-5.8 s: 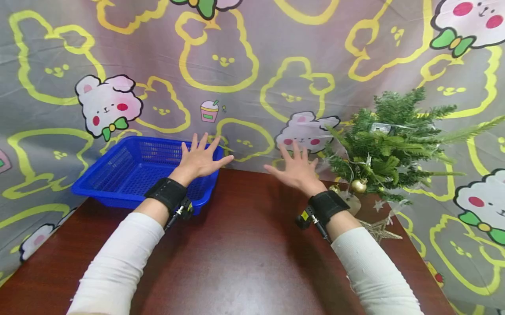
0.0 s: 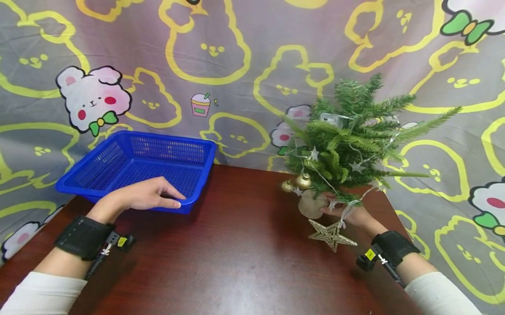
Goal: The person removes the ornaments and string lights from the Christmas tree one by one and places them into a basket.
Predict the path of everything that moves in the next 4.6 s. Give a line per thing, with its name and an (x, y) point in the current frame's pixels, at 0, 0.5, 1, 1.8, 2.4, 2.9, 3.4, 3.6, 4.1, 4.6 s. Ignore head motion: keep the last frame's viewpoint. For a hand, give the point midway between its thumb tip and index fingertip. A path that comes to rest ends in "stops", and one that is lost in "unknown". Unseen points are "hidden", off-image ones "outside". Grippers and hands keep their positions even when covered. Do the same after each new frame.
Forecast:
small Christmas tree: (345, 144) (327, 144) (310, 142) (291, 140) (283, 139) (279, 138) stops
left hand: (183, 205) (183, 205) (183, 206) (183, 205) (182, 206) (182, 206) (183, 206) (182, 206) (182, 200) (202, 197)
right hand: (321, 201) (311, 201) (298, 201) (284, 201) (279, 201) (273, 198) (272, 197) (271, 198) (293, 194) (346, 176)

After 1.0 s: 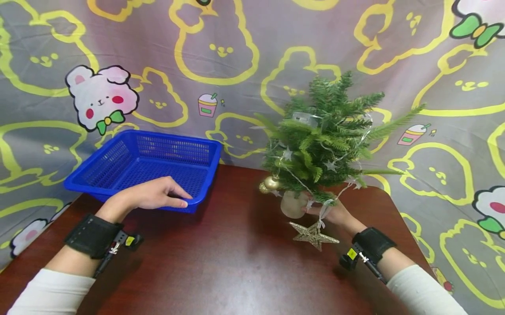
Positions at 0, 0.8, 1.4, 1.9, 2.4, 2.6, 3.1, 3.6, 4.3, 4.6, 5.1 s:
small Christmas tree: (318, 143) (298, 141) (290, 140) (286, 139) stops
gold star ornament: (313, 234) (313, 234) (313, 234) (313, 234) (313, 234) (313, 234) (313, 234) (313, 234) (313, 234) (313, 234) (287, 239)
left hand: (190, 205) (190, 205) (189, 205) (189, 206) (190, 206) (189, 206) (189, 199) (210, 197) (275, 216) (284, 215) (288, 212)
right hand: (304, 202) (289, 201) (284, 202) (279, 199) (277, 197) (277, 198) (299, 194) (353, 178) (352, 167) stops

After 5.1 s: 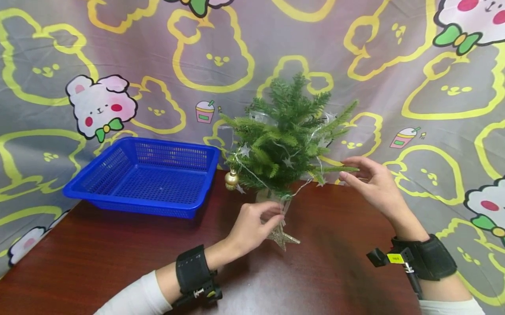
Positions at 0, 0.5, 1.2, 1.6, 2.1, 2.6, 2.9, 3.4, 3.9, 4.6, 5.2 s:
gold star ornament: (281, 235) (280, 238) (276, 240) (277, 237) (281, 234) (282, 237) (280, 237) (261, 240) (230, 235) (191, 208) (173, 184)
left hand: (285, 214) (286, 215) (283, 204) (284, 198) (289, 193) (291, 194) (289, 195) (272, 199) (240, 192) (194, 165) (172, 143)

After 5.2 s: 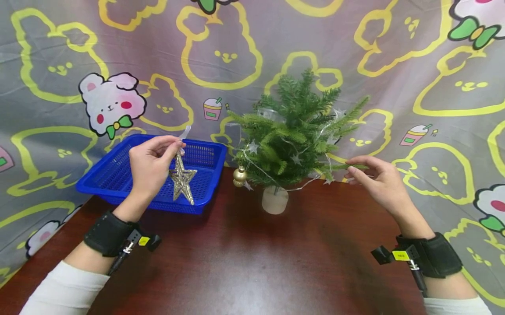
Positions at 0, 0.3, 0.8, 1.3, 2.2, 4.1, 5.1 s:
gold star ornament: (181, 180) (172, 169) (164, 170) (164, 175) (166, 186) (172, 191) (171, 187)
left hand: (180, 140) (169, 133) (153, 140) (146, 153) (150, 172) (151, 186) (212, 146)

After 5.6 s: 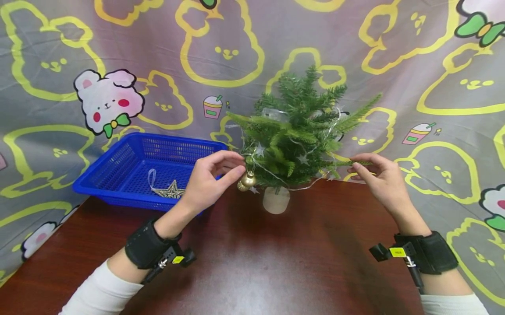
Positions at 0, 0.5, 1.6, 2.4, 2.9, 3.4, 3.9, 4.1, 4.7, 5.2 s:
shiny gold ball ornament: (249, 179) hidden (245, 182) (241, 173) (239, 171) (224, 166) (219, 168) (217, 167) (212, 165) (198, 165)
left hand: (243, 165) (254, 171) (249, 168) (245, 155) (247, 152) (247, 152) (243, 151) (237, 150) (218, 147) (203, 148)

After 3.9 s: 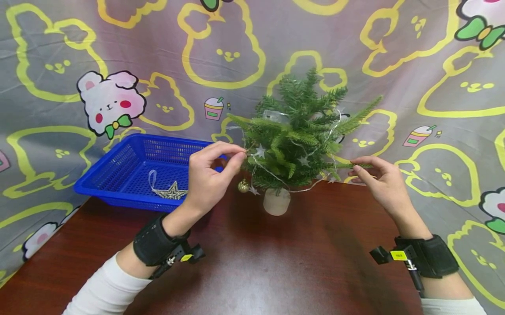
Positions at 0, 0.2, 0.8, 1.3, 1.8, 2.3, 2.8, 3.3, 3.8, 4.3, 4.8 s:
shiny gold ball ornament: (221, 169) (219, 168) (214, 165) (200, 165) (187, 165) hidden hidden hidden (189, 191) hidden hidden
left hand: (244, 153) (238, 151) (219, 149) (204, 149) (191, 149) (185, 156) (188, 165) (195, 175) (199, 188) (199, 198) (196, 200)

